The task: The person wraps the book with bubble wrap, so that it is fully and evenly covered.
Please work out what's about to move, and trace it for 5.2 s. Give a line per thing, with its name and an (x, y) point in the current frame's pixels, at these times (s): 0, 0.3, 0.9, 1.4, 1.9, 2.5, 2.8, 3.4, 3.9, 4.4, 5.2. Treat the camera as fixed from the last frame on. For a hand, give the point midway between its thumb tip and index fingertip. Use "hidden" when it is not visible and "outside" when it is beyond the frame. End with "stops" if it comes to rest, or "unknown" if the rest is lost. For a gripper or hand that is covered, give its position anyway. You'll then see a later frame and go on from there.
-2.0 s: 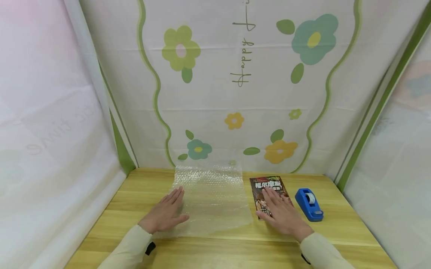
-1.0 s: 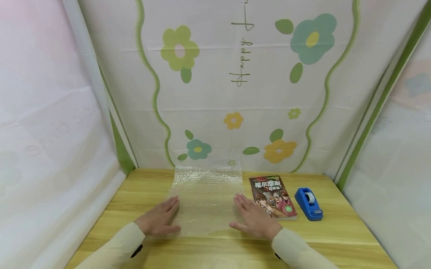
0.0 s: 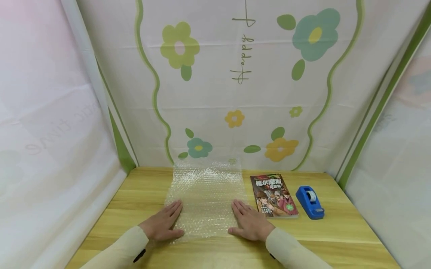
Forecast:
clear bubble wrap sheet: (207, 200) (207, 200) (205, 202) (203, 203) (203, 204) (202, 205) (202, 205) stops

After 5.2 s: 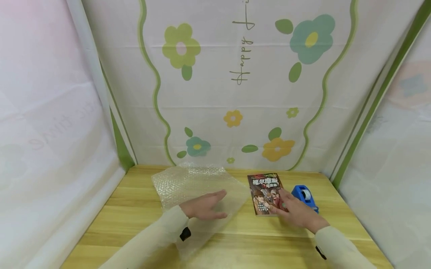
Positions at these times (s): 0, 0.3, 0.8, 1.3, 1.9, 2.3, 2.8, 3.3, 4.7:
left hand: (227, 204) (238, 198) (251, 193) (254, 193) (256, 196) (255, 201) (257, 204) (256, 201) (260, 197)
right hand: (276, 200) (282, 196) (290, 197) (290, 197) (287, 199) stops

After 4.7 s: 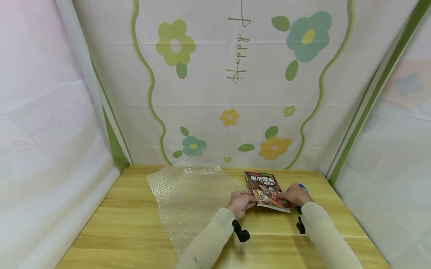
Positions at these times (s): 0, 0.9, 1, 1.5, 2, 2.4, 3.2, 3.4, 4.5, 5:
paperback book with cartoon cover: (266, 191) (266, 188) (265, 187) (262, 182) (255, 179) (247, 176) (223, 175) (216, 176) (196, 187) (197, 190)
left hand: (257, 197) (254, 195) (253, 195) (248, 192) (239, 190) (229, 188) (203, 187) (195, 188) (176, 200) (178, 201)
right hand: (284, 199) (284, 201) (283, 200) (278, 195) (273, 189) (264, 187) (240, 185) (233, 186) (211, 200) (211, 201)

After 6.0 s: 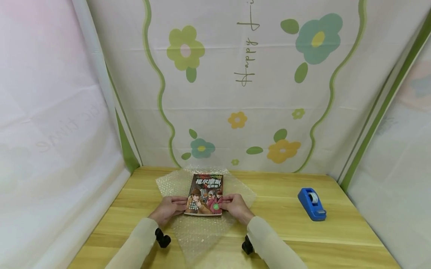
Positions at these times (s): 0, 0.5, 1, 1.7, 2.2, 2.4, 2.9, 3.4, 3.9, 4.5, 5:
clear bubble wrap sheet: (203, 206) (203, 206) (203, 206) (203, 206) (203, 206) (204, 206) (211, 207) (221, 208) (231, 208) stops
paperback book with cartoon cover: (205, 194) (204, 194) (204, 195) (204, 195) (204, 195) (205, 195) (212, 197) (221, 200) (231, 201) stops
left hand: (186, 204) (186, 206) (179, 200) (175, 205) (176, 207) (176, 207) (183, 211) (192, 213) (203, 212) (202, 211) (209, 216)
right hand: (219, 205) (218, 206) (224, 203) (230, 204) (232, 209) (231, 209) (239, 212) (250, 216) (260, 217) (260, 217) (267, 215)

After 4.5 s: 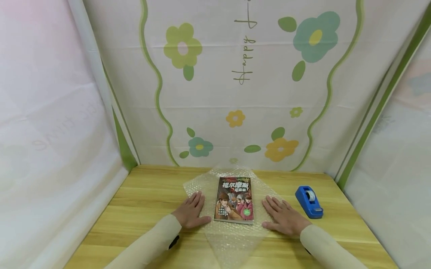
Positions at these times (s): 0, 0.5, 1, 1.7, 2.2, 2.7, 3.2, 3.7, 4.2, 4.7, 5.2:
left hand: (206, 209) (213, 214) (232, 228) (241, 234) stops
right hand: (264, 214) (270, 213) (278, 204) (285, 196) (288, 195) (285, 192) (273, 192) (264, 190) (260, 190) (252, 193) (248, 194)

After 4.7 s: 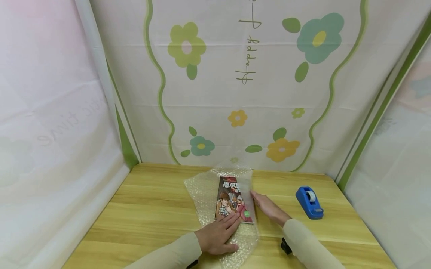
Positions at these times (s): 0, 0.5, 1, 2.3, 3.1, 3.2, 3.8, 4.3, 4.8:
left hand: (241, 236) (239, 234) (217, 221) (228, 209) (227, 210) (227, 210) (227, 210) (224, 203) (196, 175)
right hand: (253, 193) (249, 194) (246, 198) (242, 203) (243, 206) (243, 210) (243, 226) stops

